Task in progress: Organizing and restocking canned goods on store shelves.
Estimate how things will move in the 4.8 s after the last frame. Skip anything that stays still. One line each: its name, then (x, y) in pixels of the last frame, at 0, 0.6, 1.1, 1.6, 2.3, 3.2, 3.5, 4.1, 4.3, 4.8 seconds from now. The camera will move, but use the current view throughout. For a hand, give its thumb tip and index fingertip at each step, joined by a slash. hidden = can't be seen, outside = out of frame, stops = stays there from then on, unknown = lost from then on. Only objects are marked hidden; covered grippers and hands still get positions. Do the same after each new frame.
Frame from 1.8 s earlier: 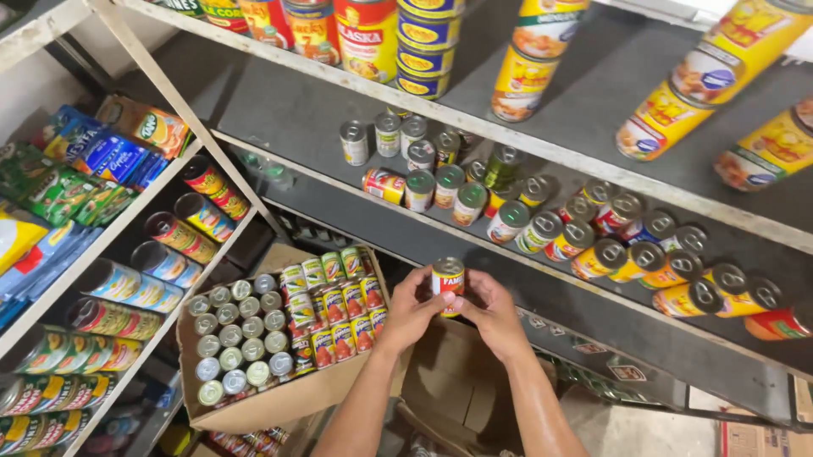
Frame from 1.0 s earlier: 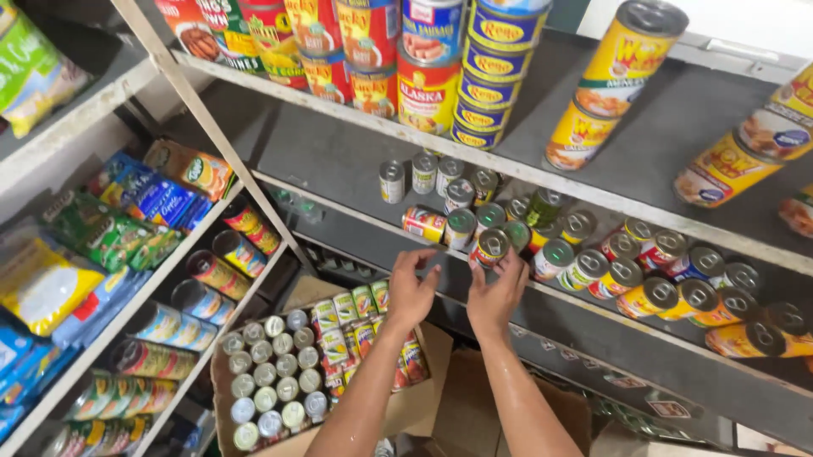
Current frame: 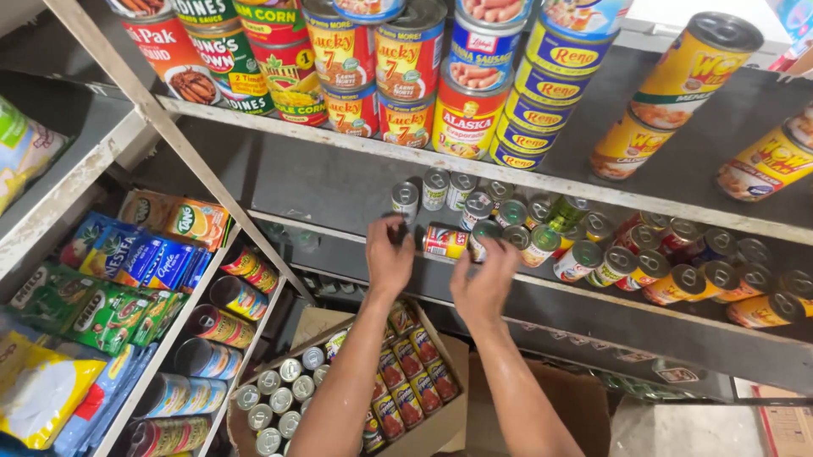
white and green Young's Town can: (404, 203) (394, 211) (369, 280) (367, 347) (368, 355) (358, 352) (360, 352) stops
left hand: (409, 238)/(401, 223) (413, 212)/(377, 200) (342, 261)/(353, 264) (344, 341)/(343, 341) (348, 376)/(335, 359) (351, 368)/(347, 365) (348, 369)/(346, 369) (350, 363)/(344, 369) (355, 373)/(348, 372) (360, 369)/(343, 373)
right hand: (466, 253)/(484, 236) (411, 236)/(413, 223) (376, 291)/(376, 266) (366, 353)/(366, 339) (368, 361)/(372, 358) (345, 364)/(348, 351) (349, 363)/(352, 351) (349, 358)/(350, 351) (358, 357)/(357, 353) (368, 329)/(371, 326)

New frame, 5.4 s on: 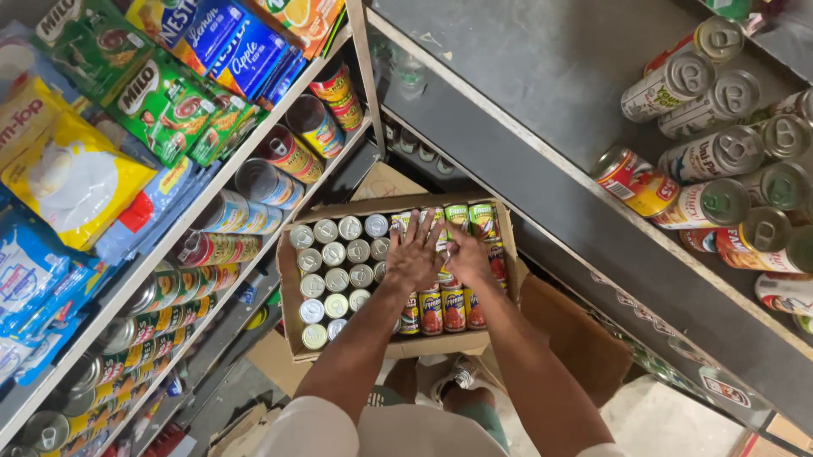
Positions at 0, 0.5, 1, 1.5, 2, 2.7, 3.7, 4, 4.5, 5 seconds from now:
left hand: (442, 254)/(440, 217) (438, 255)/(440, 220) (433, 256)/(438, 220) (432, 255)/(438, 219) (436, 254)/(436, 217) (433, 260)/(441, 222) (496, 348)/(501, 339) (546, 370)/(532, 369) (651, 396)/(641, 417) (650, 412)/(660, 413)
right hand: (450, 247)/(449, 219) (441, 240)/(446, 231) (440, 241)/(447, 232) (442, 244)/(440, 241) (447, 235)/(443, 230) (464, 252)/(460, 252) (516, 348)/(512, 320) (545, 373)/(539, 352) (651, 416)/(646, 418) (684, 430)/(669, 441)

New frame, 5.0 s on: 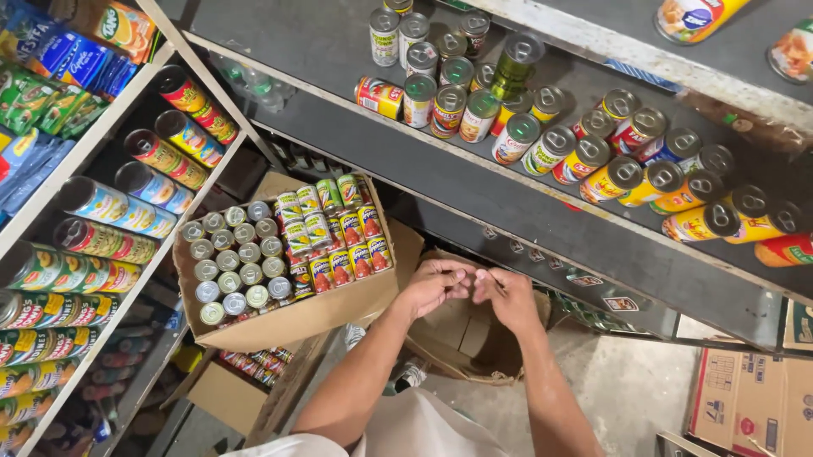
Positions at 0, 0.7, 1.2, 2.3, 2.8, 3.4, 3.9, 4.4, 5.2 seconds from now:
white and green Young's Town can: (384, 38) (384, 38) (384, 38) (384, 38) (375, 35) (290, 134) (328, 221) (335, 228) (330, 221)
left hand: (464, 271)/(473, 270) (460, 219)/(465, 207) (428, 191)/(428, 216) (378, 62)/(375, 10) (379, 39)/(354, 9) (245, 99)/(262, 99) (291, 222)/(287, 211) (292, 248)/(269, 218) (306, 242)/(267, 203)
right hand: (482, 271)/(483, 289) (514, 278)/(527, 258) (482, 228)/(480, 227) (404, 73)/(408, 53) (359, 51)/(354, 16) (273, 115)/(273, 107) (312, 224)/(319, 215) (321, 228)/(336, 225) (320, 227)/(341, 212)

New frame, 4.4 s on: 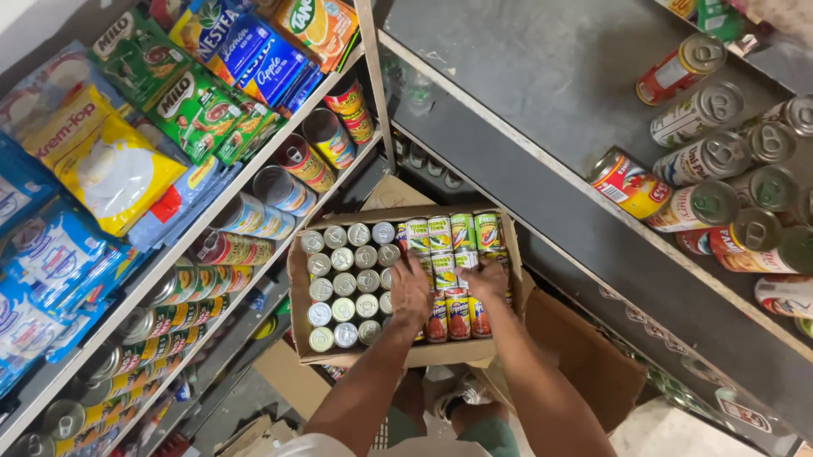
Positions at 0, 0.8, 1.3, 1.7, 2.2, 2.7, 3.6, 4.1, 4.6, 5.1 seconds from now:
left hand: (427, 290)/(408, 250) (444, 288)/(413, 236) (442, 292)/(411, 241) (442, 293)/(413, 244) (447, 299)/(414, 248) (446, 308)/(420, 253) (504, 333)/(499, 295) (489, 308)/(488, 267) (482, 303)/(485, 265) (538, 274)/(542, 249)
right hand: (457, 268)/(470, 265) (461, 272)/(485, 258) (462, 281)/(478, 268) (465, 284)/(478, 276) (470, 285)/(485, 277) (473, 285)/(494, 277) (531, 307)/(529, 301) (512, 254)/(500, 249) (511, 251)/(490, 248) (547, 276)/(552, 266)

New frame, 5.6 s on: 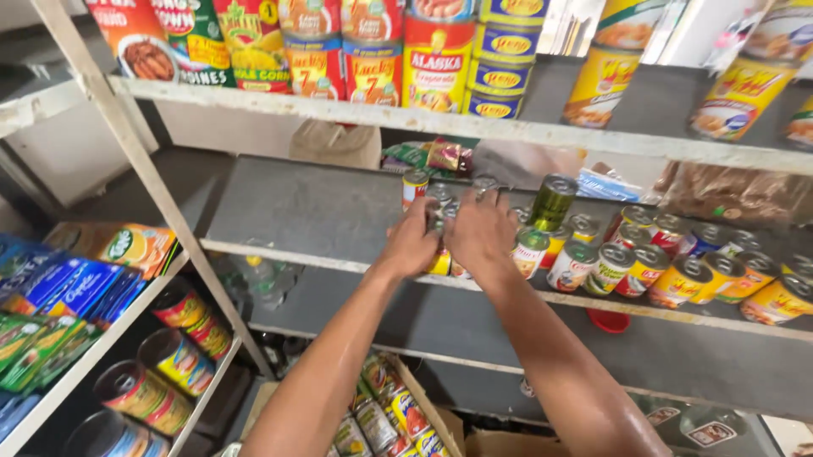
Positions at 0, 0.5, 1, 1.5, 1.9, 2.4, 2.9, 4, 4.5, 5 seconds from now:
white and green Young's Town can: (435, 216) (435, 216) (435, 216) (435, 216) (435, 216) (435, 216) (435, 216) (435, 216) (435, 216) (430, 190)
white Uni-Pak mackerel can: (451, 232) (452, 229) (452, 226) (426, 306) (397, 373) (412, 420) (406, 428) (359, 241) stops
left hand: (433, 232)/(435, 203) (420, 239)/(429, 213) (418, 244)/(420, 217) (453, 338)/(434, 285) (352, 359)/(404, 363) (378, 417)/(374, 412) outside (376, 241)/(347, 224) (435, 206)/(425, 188) (431, 199)/(424, 176)
right hand: (448, 220)/(470, 197) (441, 230)/(462, 203) (451, 237)/(471, 196) (444, 294)/(465, 241) (414, 342)/(387, 336) (399, 428)/(393, 404) (393, 426)/(396, 419) (420, 280)/(422, 252) (451, 215)/(458, 185) (442, 206)/(446, 161)

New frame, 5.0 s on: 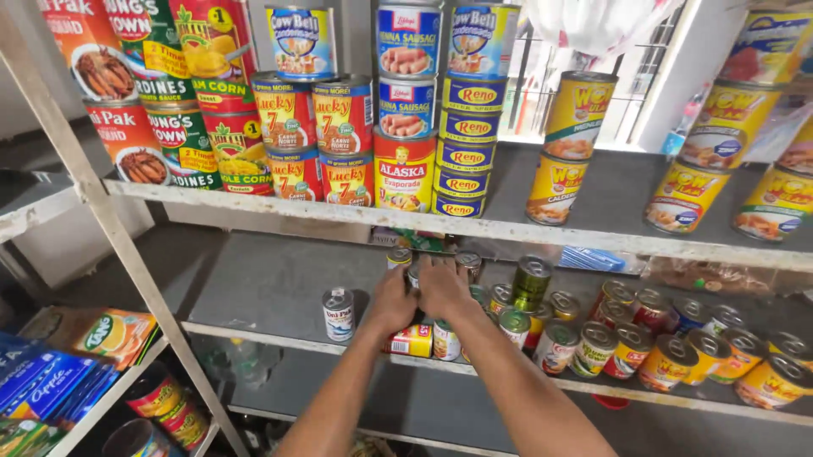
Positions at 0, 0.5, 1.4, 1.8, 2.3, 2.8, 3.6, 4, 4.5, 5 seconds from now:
white and green Young's Town can: (415, 274) (416, 297) outside outside outside outside outside outside outside outside
left hand: (413, 290)/(408, 267) (404, 319)/(403, 277) outside outside outside outside outside outside outside outside
right hand: (424, 298)/(426, 256) (412, 314)/(428, 271) outside outside outside outside outside outside outside outside

